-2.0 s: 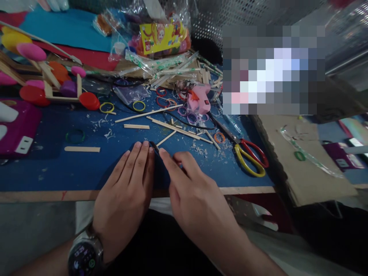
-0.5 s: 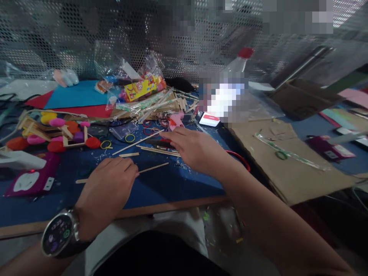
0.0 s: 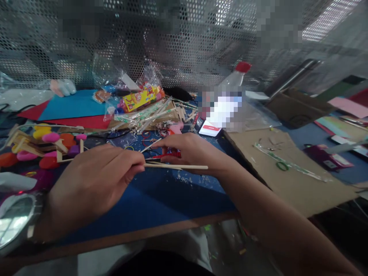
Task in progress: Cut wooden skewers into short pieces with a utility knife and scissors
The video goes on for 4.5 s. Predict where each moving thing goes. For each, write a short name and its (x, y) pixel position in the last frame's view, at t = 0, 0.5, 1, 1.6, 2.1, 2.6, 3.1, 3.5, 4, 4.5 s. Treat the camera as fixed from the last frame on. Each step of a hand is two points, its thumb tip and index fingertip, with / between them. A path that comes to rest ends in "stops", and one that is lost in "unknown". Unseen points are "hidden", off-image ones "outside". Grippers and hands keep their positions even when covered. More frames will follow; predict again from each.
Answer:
red utility knife: (168, 156) (165, 171) stops
wooden skewer: (167, 166) (158, 169) (151, 170) (151, 178) (151, 182) (152, 184) (152, 187) (152, 187) (152, 194) (152, 186)
left hand: (141, 167)/(141, 166) (134, 170)/(137, 170) (139, 175)/(145, 173) (147, 180)/(147, 183) (148, 179)/(144, 192) (145, 183)/(146, 193) (146, 185)/(146, 199) (148, 185)/(145, 200) (149, 188)/(148, 203) (148, 184)/(144, 197)
right hand: (163, 158)/(153, 148) (160, 169)/(151, 166) (157, 167)/(160, 178) (152, 178)/(157, 187) (153, 181)/(158, 187) (155, 184)/(157, 192) (155, 190)/(158, 198) (156, 190)/(160, 199) (156, 196)/(159, 204) (155, 187)/(158, 195)

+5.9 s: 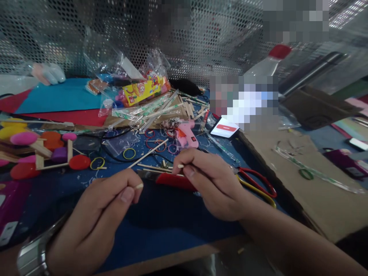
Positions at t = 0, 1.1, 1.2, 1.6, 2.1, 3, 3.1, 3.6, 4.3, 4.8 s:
red and yellow scissors: (244, 176) (238, 174) (239, 174) (280, 171) (222, 117) (173, 179) (172, 179) (170, 178) (169, 177) (172, 168)
wooden skewer: (139, 186) (129, 169) (125, 166) (147, 194) (135, 177) (119, 169) (120, 171) (127, 177) (119, 177) (127, 171)
snapped wooden skewer piece: (181, 166) hidden hidden (329, 237) hidden hidden hidden hidden hidden hidden
left hand: (133, 183)/(132, 204) (129, 175)/(138, 178) (125, 171)/(135, 175) (141, 196)/(152, 198) (126, 182)/(139, 187) (111, 171)/(126, 175) (112, 172)/(129, 179) (116, 177)/(129, 186) (117, 173)/(124, 191) (119, 172)/(134, 183)
right hand: (185, 166)/(175, 174) (254, 186)/(249, 181) (253, 185)/(248, 182) (288, 186)/(290, 178) (199, 141)/(210, 148) (163, 204)/(180, 185) (162, 203)/(180, 184) (173, 193)/(180, 183) (165, 191)/(180, 181) (170, 178)/(181, 176)

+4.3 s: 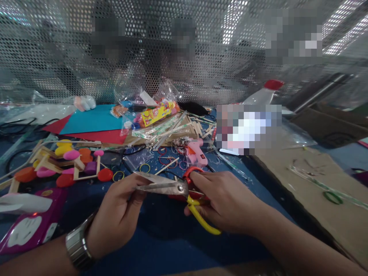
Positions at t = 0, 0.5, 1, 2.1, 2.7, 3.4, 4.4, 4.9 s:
red and yellow scissors: (184, 190) (186, 182) (185, 187) (183, 181) (193, 163) (184, 175) (187, 172) (188, 181)
wooden skewer: (145, 186) (151, 182) (150, 181) (133, 174) (155, 186) (154, 202) stops
short wooden skewer piece: hidden hidden hidden (141, 195) hidden hidden hidden (148, 177)
left hand: (144, 183)/(149, 198) (146, 182)/(155, 193) (145, 184)/(154, 196) (132, 174)/(133, 182) (155, 185)/(150, 198) (150, 189)/(151, 193) (150, 188)/(148, 192) (145, 173)/(148, 174)
right hand: (181, 203)/(194, 195) (185, 192)/(195, 190) (184, 200)/(194, 194) (187, 195)/(193, 188) (188, 180)/(196, 175) (189, 189)/(195, 182) (181, 185)/(197, 180) (183, 201)/(196, 182)

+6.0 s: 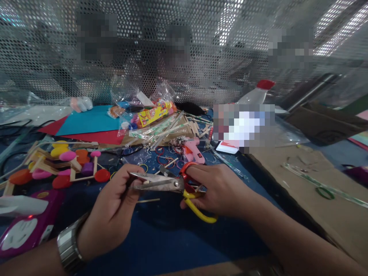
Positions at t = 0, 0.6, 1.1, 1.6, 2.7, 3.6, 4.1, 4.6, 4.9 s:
red and yellow scissors: (180, 186) (188, 170) (188, 170) (187, 170) (178, 185) (183, 164) (182, 161) (182, 155) (183, 157)
wooden skewer: (148, 201) (148, 201) (148, 201) (155, 193) (141, 183) (130, 187) (128, 187) hidden hidden
short wooden skewer piece: (146, 182) (146, 178) hidden hidden hidden (130, 185) (130, 185) hidden hidden
flat wooden craft stick: hidden hidden hidden hidden hidden hidden (109, 228) (163, 214) (160, 214)
left hand: (140, 177)/(146, 180) (149, 179)/(152, 180) (155, 199)/(154, 184) (149, 190)/(153, 178) (136, 185)/(143, 186) (114, 207)/(120, 207) (107, 221)/(110, 229) (166, 201)/(163, 206) (159, 181)/(157, 185)
right hand: (176, 204)/(189, 185) (184, 182)/(195, 180) (182, 181)/(195, 178) (184, 181)/(197, 178) (185, 195)/(190, 184) (191, 169)/(198, 166) (187, 168)/(193, 164) (188, 166)/(192, 159) (188, 166)/(192, 160)

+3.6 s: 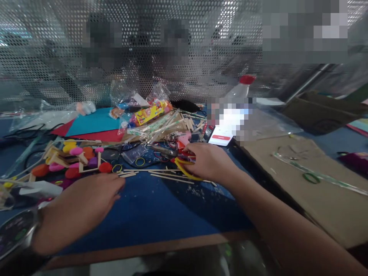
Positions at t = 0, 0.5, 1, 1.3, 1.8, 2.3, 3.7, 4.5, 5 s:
red and yellow scissors: (174, 156) (172, 154) (172, 149) (173, 150) (172, 151) (172, 151) (172, 150) (178, 146) (172, 166)
short wooden skewer piece: (128, 172) (128, 172) hidden hidden hidden hidden (135, 176) (147, 148) (138, 162)
flat wooden craft stick: hidden (112, 209) (156, 198) stops
left hand: (115, 191)/(120, 192) (109, 201)/(112, 209) (157, 186)/(155, 191) (153, 171)/(152, 175) (154, 175)/(154, 178) (151, 173)/(149, 177) (132, 164)/(131, 161) (150, 151)/(150, 153) (137, 162)/(141, 160)
right hand: (181, 161)/(187, 158) (177, 159)/(183, 156) (177, 157)/(181, 152) (177, 158)/(182, 152) (177, 158)/(180, 152) (177, 158)/(180, 151) (174, 158)/(179, 151) (174, 159)/(178, 157) (171, 179)/(175, 164)

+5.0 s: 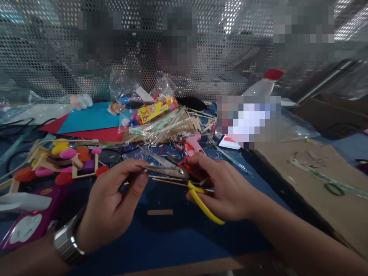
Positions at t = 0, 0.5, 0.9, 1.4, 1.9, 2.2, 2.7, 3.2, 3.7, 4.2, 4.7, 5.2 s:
red and yellow scissors: (185, 176) (186, 179) (185, 180) (183, 178) (183, 180) (183, 180) (182, 180) (186, 183) (187, 184) (185, 179) stops
short wooden skewer piece: (145, 171) (150, 170) (151, 170) (150, 168) (146, 170) (154, 171) (153, 172) (155, 178) (154, 185) (148, 169) (152, 171) (152, 171)
left hand: (144, 172)/(148, 168) (144, 175)/(151, 177) (144, 175)/(150, 177) (144, 173)/(151, 174) (144, 172)/(149, 179) (145, 175)/(155, 177) (147, 176)/(160, 182) (154, 182)/(163, 191) (160, 182)/(165, 200) (149, 173)/(152, 182) (149, 177)/(149, 192) (147, 176)/(152, 189)
right hand: (185, 191)/(189, 173) (184, 196)/(189, 180) (183, 196)/(188, 181) (184, 193)/(187, 180) (181, 193)/(186, 180) (182, 195)/(187, 179) (179, 196)/(185, 178) (182, 199)/(188, 183) (182, 199)/(191, 185) (183, 196)/(189, 179) stops

